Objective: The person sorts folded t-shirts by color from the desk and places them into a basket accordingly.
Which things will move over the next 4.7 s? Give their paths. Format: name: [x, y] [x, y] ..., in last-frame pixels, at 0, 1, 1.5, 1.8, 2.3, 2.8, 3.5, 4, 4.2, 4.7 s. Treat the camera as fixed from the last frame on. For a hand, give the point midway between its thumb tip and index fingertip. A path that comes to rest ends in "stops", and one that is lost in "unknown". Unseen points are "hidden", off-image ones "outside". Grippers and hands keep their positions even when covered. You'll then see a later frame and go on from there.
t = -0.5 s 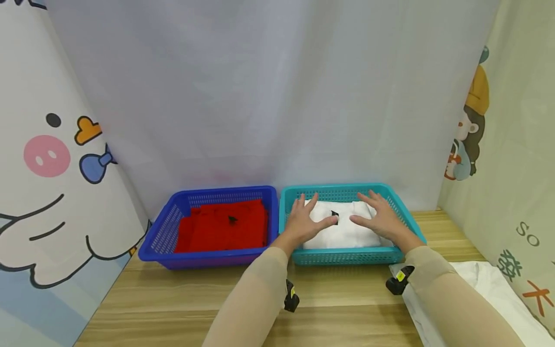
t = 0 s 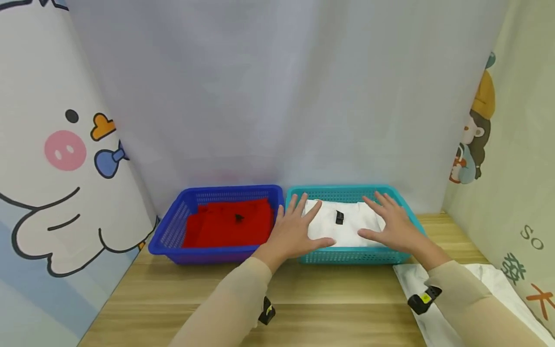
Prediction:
folded white t-shirt with blue print: [473, 310] [473, 310] [473, 310] [463, 306] [454, 309] [410, 318] [346, 322] [324, 320] stops
left hand: [322, 217] [396, 323] [421, 331] [423, 337] [408, 341] outside outside outside [278, 345] [285, 313]
right hand: [354, 212] [438, 276] [444, 288] [439, 291] [425, 292] [386, 304] [323, 302] [304, 302] [312, 300] [342, 301]

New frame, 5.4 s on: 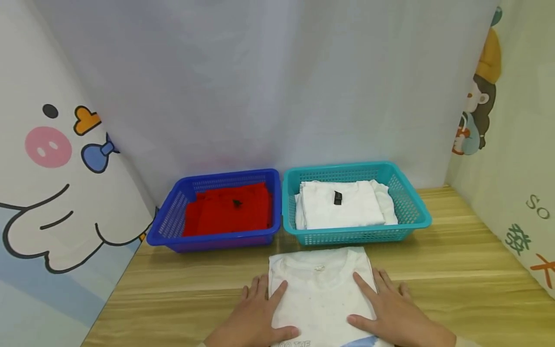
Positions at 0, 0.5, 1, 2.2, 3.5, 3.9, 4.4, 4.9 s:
folded white t-shirt with blue print: [323, 301] [323, 302] [322, 306] [323, 288] [344, 189] [346, 192] [347, 194] [346, 197]
left hand: [289, 297] [291, 301] [294, 301] [279, 267] [307, 182] [310, 185] stops
right hand: [343, 286] [341, 291] [338, 291] [350, 265] [362, 177] [360, 179] stops

